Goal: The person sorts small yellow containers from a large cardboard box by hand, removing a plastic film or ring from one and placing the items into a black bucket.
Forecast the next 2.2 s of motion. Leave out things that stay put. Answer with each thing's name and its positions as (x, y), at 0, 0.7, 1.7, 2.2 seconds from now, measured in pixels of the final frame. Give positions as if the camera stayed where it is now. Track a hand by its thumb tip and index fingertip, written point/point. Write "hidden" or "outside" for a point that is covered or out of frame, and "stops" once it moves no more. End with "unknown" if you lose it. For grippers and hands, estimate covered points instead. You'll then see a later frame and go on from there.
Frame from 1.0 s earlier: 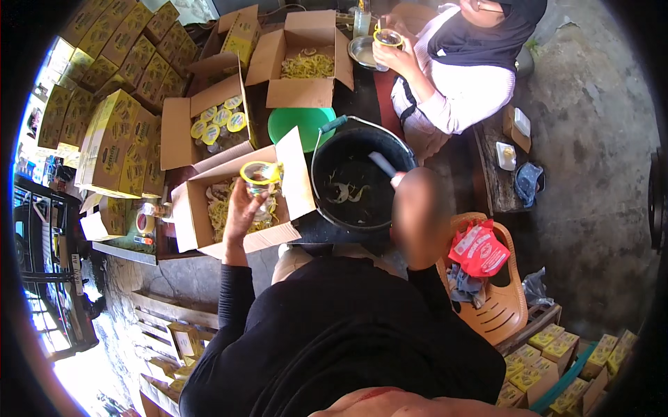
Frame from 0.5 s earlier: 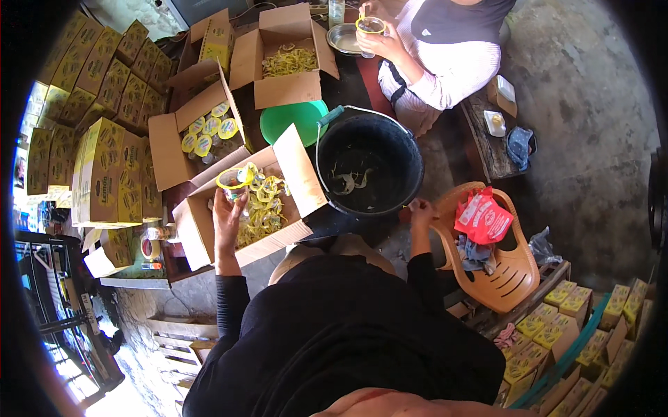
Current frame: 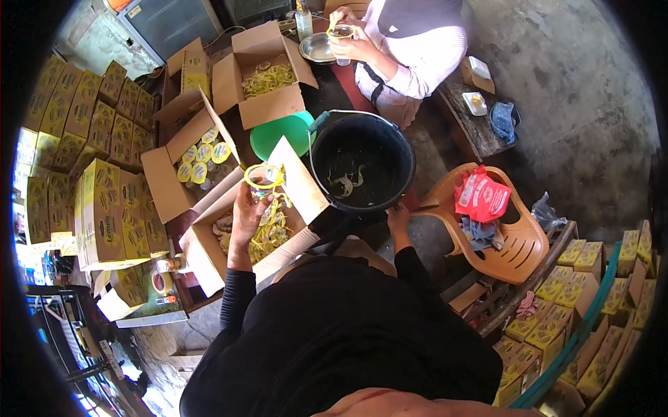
clear plastic cup with yellow rim: (262, 182) (348, 164) (412, 161) (420, 169)
left hand: (272, 195)/(261, 175) (351, 185)/(343, 157) (349, 182)/(360, 164) (344, 178)/(349, 175)
right hand: (390, 203)/(392, 201) (378, 180)/(384, 166) (409, 170)/(414, 154) (415, 177)/(421, 162)

